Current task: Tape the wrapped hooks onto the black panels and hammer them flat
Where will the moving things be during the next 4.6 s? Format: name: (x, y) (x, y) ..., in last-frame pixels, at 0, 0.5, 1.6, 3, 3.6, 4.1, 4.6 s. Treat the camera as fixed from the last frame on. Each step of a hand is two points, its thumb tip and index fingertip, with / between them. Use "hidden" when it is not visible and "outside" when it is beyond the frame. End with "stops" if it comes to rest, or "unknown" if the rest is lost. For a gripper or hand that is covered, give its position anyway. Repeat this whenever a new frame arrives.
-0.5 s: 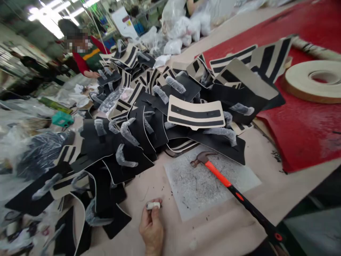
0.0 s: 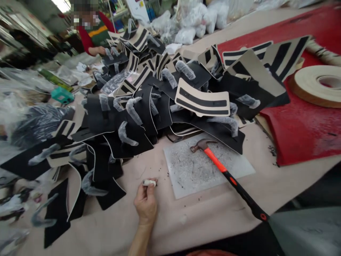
red and black claw hammer: (226, 175) (226, 175) (226, 175) (226, 175) (226, 175) (225, 189) (201, 174)
small white-wrapped punch tool: (150, 183) (148, 185) (149, 187) (169, 160) (171, 161) (171, 162) (172, 166)
black panel with wrapped hook: (223, 131) (223, 131) (179, 190) (182, 192) (184, 195) stops
left hand: (150, 187)/(150, 184) (151, 187)/(151, 181) (150, 187)/(152, 184) (170, 161)/(172, 158) (173, 165)/(176, 164) stops

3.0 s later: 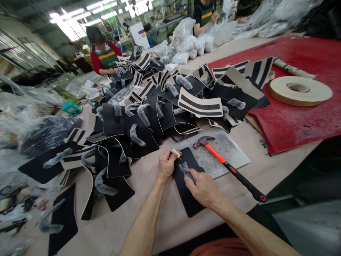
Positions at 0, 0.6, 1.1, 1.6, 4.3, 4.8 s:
red and black claw hammer: (226, 165) (226, 165) (227, 172) (205, 156) (229, 162) (229, 162)
small white-wrapped punch tool: (175, 153) (178, 154) (178, 154) (178, 158) (157, 166) (156, 166)
left hand: (177, 153)/(178, 151) (180, 156)/(182, 156) (180, 157)/(183, 157) (180, 158)/(183, 158) (159, 165)/(161, 165) (158, 165)/(159, 163)
right hand: (187, 177)/(185, 171) (196, 168)/(197, 161) (218, 168)/(219, 170) (205, 157)/(212, 161) unknown

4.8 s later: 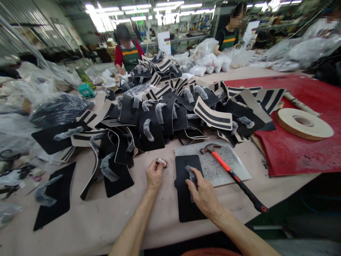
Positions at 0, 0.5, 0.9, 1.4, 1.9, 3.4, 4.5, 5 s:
red and black claw hammer: (232, 174) (232, 174) (232, 174) (227, 167) (229, 181) (223, 165) (228, 169) (228, 169)
small white-wrapped punch tool: (161, 162) (182, 156) (184, 156) (186, 156) (186, 158) (186, 159) (157, 171) (156, 169)
left hand: (164, 161)/(163, 161) (184, 157)/(185, 156) (185, 157)/(186, 156) (187, 160)/(190, 160) (187, 160)/(190, 161) (187, 161)/(190, 161) (159, 170)/(161, 173) (161, 169)/(161, 172)
right hand: (189, 180)/(190, 169) (189, 179)/(186, 174) (190, 179)/(186, 175) (223, 169)/(226, 166) (224, 175)/(226, 182) (225, 168)/(227, 170) (103, 229)/(95, 213) (100, 177)/(108, 169)

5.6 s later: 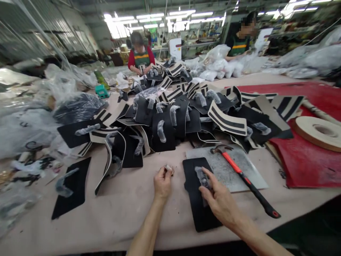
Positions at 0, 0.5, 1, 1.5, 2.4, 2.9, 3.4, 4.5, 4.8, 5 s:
red and black claw hammer: (242, 176) (242, 176) (242, 176) (241, 172) (267, 160) (244, 171) (258, 175) stops
small white-wrapped punch tool: (168, 169) (190, 160) (195, 159) (198, 161) (198, 162) (199, 163) (196, 160) (192, 162) (194, 163) (195, 164)
left hand: (171, 169)/(172, 170) (193, 161)/(191, 159) (197, 160)/(198, 160) (200, 164)/(203, 164) (199, 164)/(202, 166) (200, 165)/(203, 166) (198, 161)/(197, 161) (194, 161)/(193, 161) (198, 164)/(197, 164) (197, 164)/(197, 164)
right hand: (203, 186)/(202, 169) (205, 192)/(201, 177) (204, 191)/(200, 177) (237, 175)/(241, 173) (252, 166)/(256, 173) (237, 176)/(242, 183) (209, 189)/(196, 185) (202, 192)/(204, 180) stops

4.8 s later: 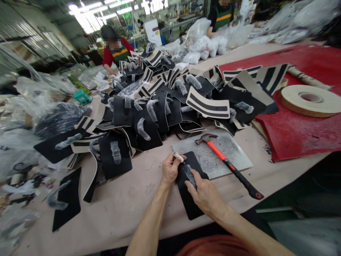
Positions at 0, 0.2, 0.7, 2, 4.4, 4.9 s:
red and black claw hammer: (226, 161) (226, 161) (226, 161) (217, 171) (219, 166) (219, 166)
small white-wrapped punch tool: (178, 156) (179, 157) (182, 157) (184, 160) hidden (160, 171)
black panel with wrapped hook: (92, 175) (92, 175) (92, 175) (92, 175) (84, 178) (145, 160)
left hand: (181, 157)/(181, 156) (181, 157)/(182, 156) (183, 160)/(186, 160) (185, 161)/(188, 162) unknown
right hand: (189, 181)/(191, 170) (188, 181)/(191, 170) (205, 167)/(208, 158) (218, 174)/(224, 179) (84, 200)/(89, 192) (172, 165)/(157, 155)

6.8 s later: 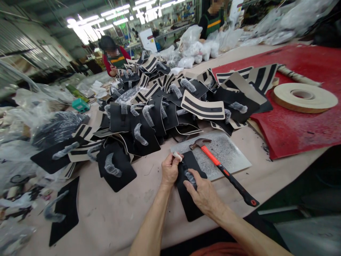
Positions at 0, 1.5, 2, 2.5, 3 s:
red and black claw hammer: (224, 171) (213, 160) (214, 147) (221, 156) (230, 164)
small white-wrapped punch tool: (177, 156) (181, 160) (181, 158) (181, 158) (159, 153)
left hand: (179, 157)/(180, 155) (182, 159)/(186, 160) (183, 160)/(186, 160) (183, 160)/(186, 161) (162, 152)/(165, 152)
right hand: (187, 181)/(188, 171) (210, 160)/(219, 165) (212, 157)/(219, 163) (219, 156)/(225, 164) (191, 182)/(183, 181)

